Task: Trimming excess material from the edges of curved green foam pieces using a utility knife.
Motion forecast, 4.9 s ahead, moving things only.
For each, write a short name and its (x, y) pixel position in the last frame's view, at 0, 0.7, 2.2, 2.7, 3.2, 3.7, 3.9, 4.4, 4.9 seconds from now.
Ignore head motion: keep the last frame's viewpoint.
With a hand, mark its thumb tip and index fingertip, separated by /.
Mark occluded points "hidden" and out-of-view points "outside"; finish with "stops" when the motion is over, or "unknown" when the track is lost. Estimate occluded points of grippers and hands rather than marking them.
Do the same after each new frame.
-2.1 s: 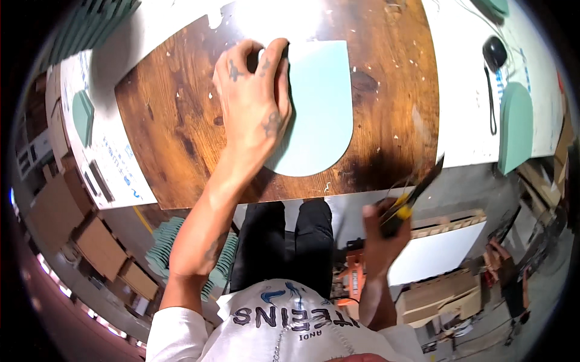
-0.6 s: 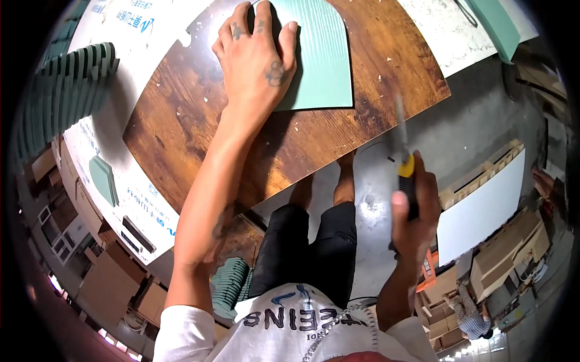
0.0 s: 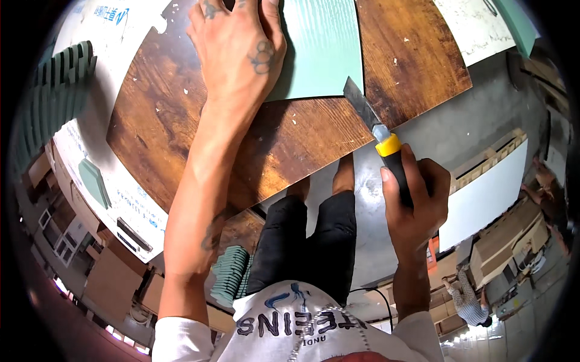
arch-shaped green foam piece: (306, 43) (306, 42) (286, 23) (292, 16) (296, 9) (288, 3) (293, 8) outside outside
yellow and black utility knife pair: (387, 144) (387, 84) (401, 50) (386, 2) (412, 41) outside (402, 29) outside (393, 3)
left hand: (270, 1)/outside (263, 5)/outside outside outside outside outside outside outside outside
right hand: (385, 173)/(405, 147) (394, 120)/(401, 86) (418, 77)/(414, 34) (407, 28)/outside (426, 71)/(420, 25) (400, 8)/outside (424, 54)/(410, 10) outside (416, 26)/outside

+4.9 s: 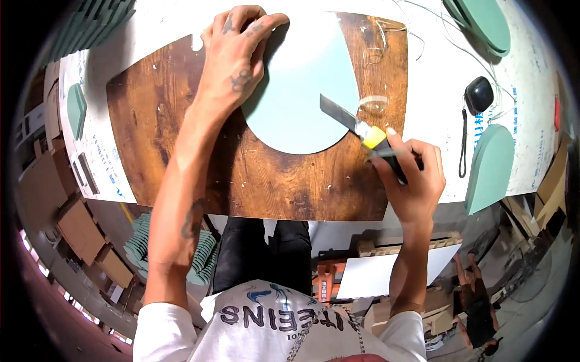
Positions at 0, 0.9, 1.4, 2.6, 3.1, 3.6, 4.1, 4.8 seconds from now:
arch-shaped green foam piece: (300, 83) (314, 101) (315, 104) outside hidden outside hidden hidden
yellow and black utility knife pair: (372, 137) (382, 157) (425, 80) outside hidden hidden hidden hidden
left hand: (256, 36)/(285, 18) (305, 46)/(307, 30) (306, 55)/(310, 41) outside unknown
right hand: (377, 159)/(389, 135) (380, 178)/(397, 152) (418, 105)/(435, 91) outside unknown

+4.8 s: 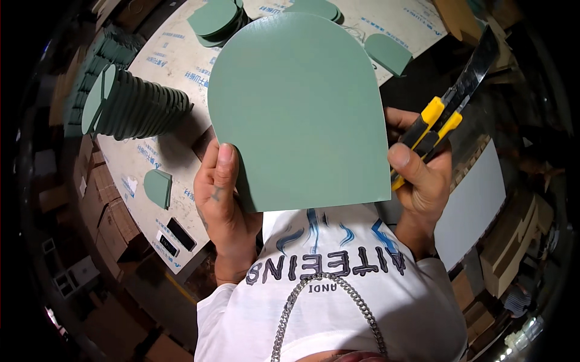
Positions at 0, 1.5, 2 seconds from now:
arch-shaped green foam piece: (301, 118) (314, 141) (314, 142)
yellow and black utility knife pair: (441, 117) (435, 72) (427, 74)
left hand: (219, 150)/(244, 128) (312, 181)/(370, 179) (265, 142)/(318, 130)
right hand: (392, 154)/(380, 113) (394, 85)/(378, 69) (395, 84)/(375, 68)

